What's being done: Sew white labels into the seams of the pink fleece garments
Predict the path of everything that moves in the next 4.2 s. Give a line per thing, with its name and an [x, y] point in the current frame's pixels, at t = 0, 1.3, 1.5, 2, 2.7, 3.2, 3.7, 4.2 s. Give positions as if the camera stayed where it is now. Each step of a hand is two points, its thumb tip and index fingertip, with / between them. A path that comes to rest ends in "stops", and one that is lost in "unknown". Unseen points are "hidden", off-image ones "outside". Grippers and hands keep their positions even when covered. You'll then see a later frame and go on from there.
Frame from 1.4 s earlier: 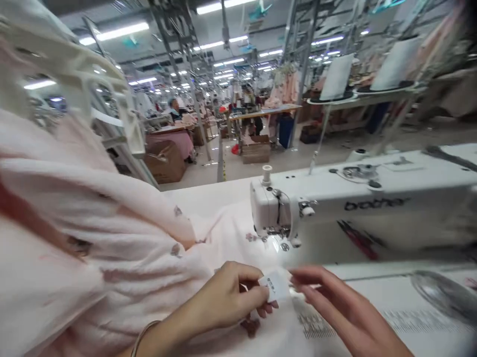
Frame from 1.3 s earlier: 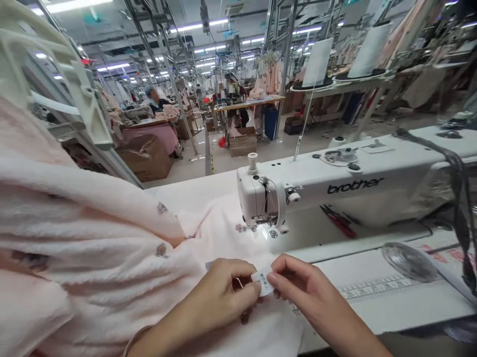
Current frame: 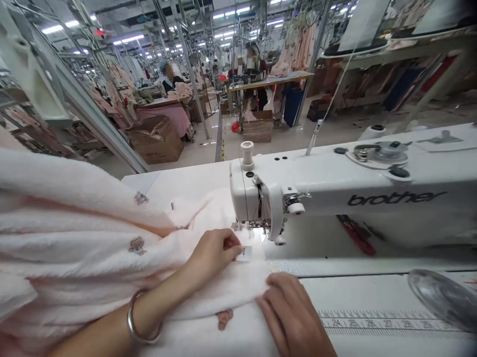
white care label: [244, 254] [254, 261] [252, 260] [256, 262] [255, 262] [255, 260] [249, 245] [247, 240]
pink fleece garment: [138, 263] [150, 253] [145, 253] [147, 252] [148, 251] [148, 251] [151, 244] [150, 241]
left hand: [243, 247]/[242, 252] [252, 255]/[250, 260] [246, 260]/[248, 254] [241, 289]/[258, 269] [237, 287]/[260, 269] [234, 288]/[259, 270] [234, 275]/[251, 254] [231, 263]/[249, 247]
right hand: [266, 296]/[265, 303] [266, 290]/[262, 267] [267, 288]/[262, 267] [267, 286]/[262, 267] [268, 286]/[262, 267] [269, 284]/[263, 268] [274, 236]/[256, 228] [277, 263]/[253, 242]

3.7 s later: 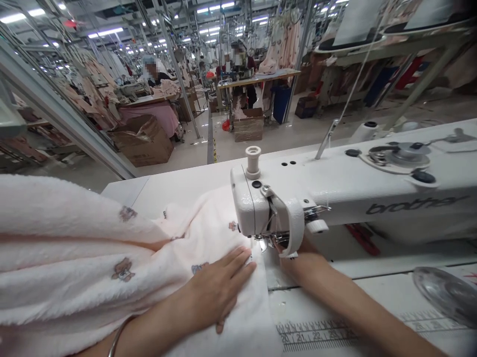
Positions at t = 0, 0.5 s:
left hand: [238, 291]/[255, 266] [234, 277]/[253, 258]
right hand: [279, 245]/[258, 237] [284, 273]/[257, 252]

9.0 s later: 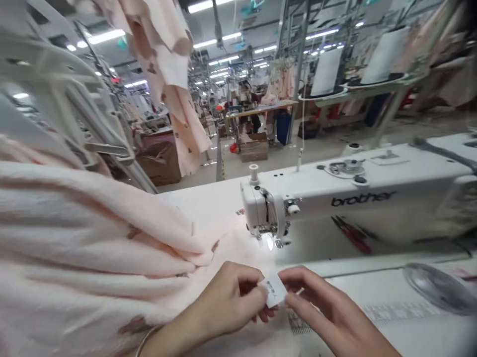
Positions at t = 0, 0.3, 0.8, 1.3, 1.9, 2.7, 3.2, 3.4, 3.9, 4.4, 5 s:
white care label: [274, 289] [275, 283] [269, 274] [263, 260] [256, 245] [267, 270] stops
pink fleece garment: [127, 258] [127, 258] [127, 258] [169, 264] [179, 260] [177, 264] [176, 263] [174, 261] stops
left hand: [270, 288]/[277, 314] [276, 280]/[269, 283] [265, 263]/[259, 269] [258, 254]/[256, 260] [254, 248]/[254, 252] [266, 266]/[263, 270] [266, 265]/[263, 271] [258, 270]/[259, 262] [252, 296]/[274, 275] [248, 296]/[275, 278] [246, 298]/[274, 279]

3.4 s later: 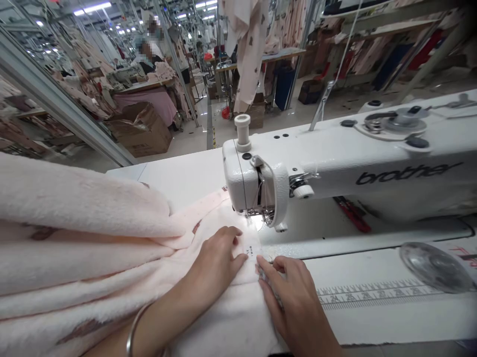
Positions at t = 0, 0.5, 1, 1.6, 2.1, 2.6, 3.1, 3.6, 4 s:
white care label: [251, 251] [252, 253] [252, 254] [253, 254] [252, 252] [245, 231] [244, 226] stops
pink fleece garment: [134, 253] [131, 253] [133, 253] [129, 255] [140, 248] [139, 241] [138, 238] [139, 238] [143, 232]
left hand: [242, 253]/[244, 243] [234, 280]/[259, 260] [229, 280]/[260, 261] [227, 282]/[258, 262] [229, 279]/[255, 260] [224, 259]/[248, 241] [226, 254]/[248, 235] [228, 252]/[248, 234] [228, 243]/[246, 229]
right hand: [267, 280]/[258, 259] [268, 280]/[259, 260] [268, 280]/[259, 261] [268, 281]/[260, 262] [277, 245]/[267, 237] unknown

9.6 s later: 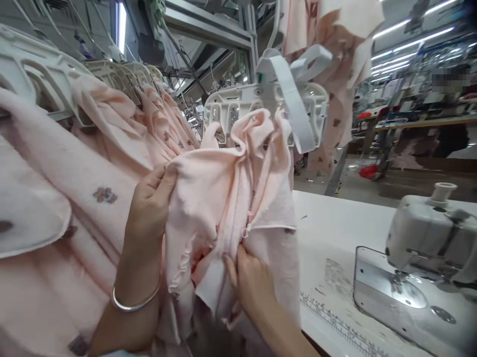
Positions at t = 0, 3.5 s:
pink fleece garment: [227, 223] [283, 229]
left hand: [173, 166]/[184, 165] [373, 265]/[377, 262]
right hand: [230, 255]/[234, 258] outside/[386, 334]

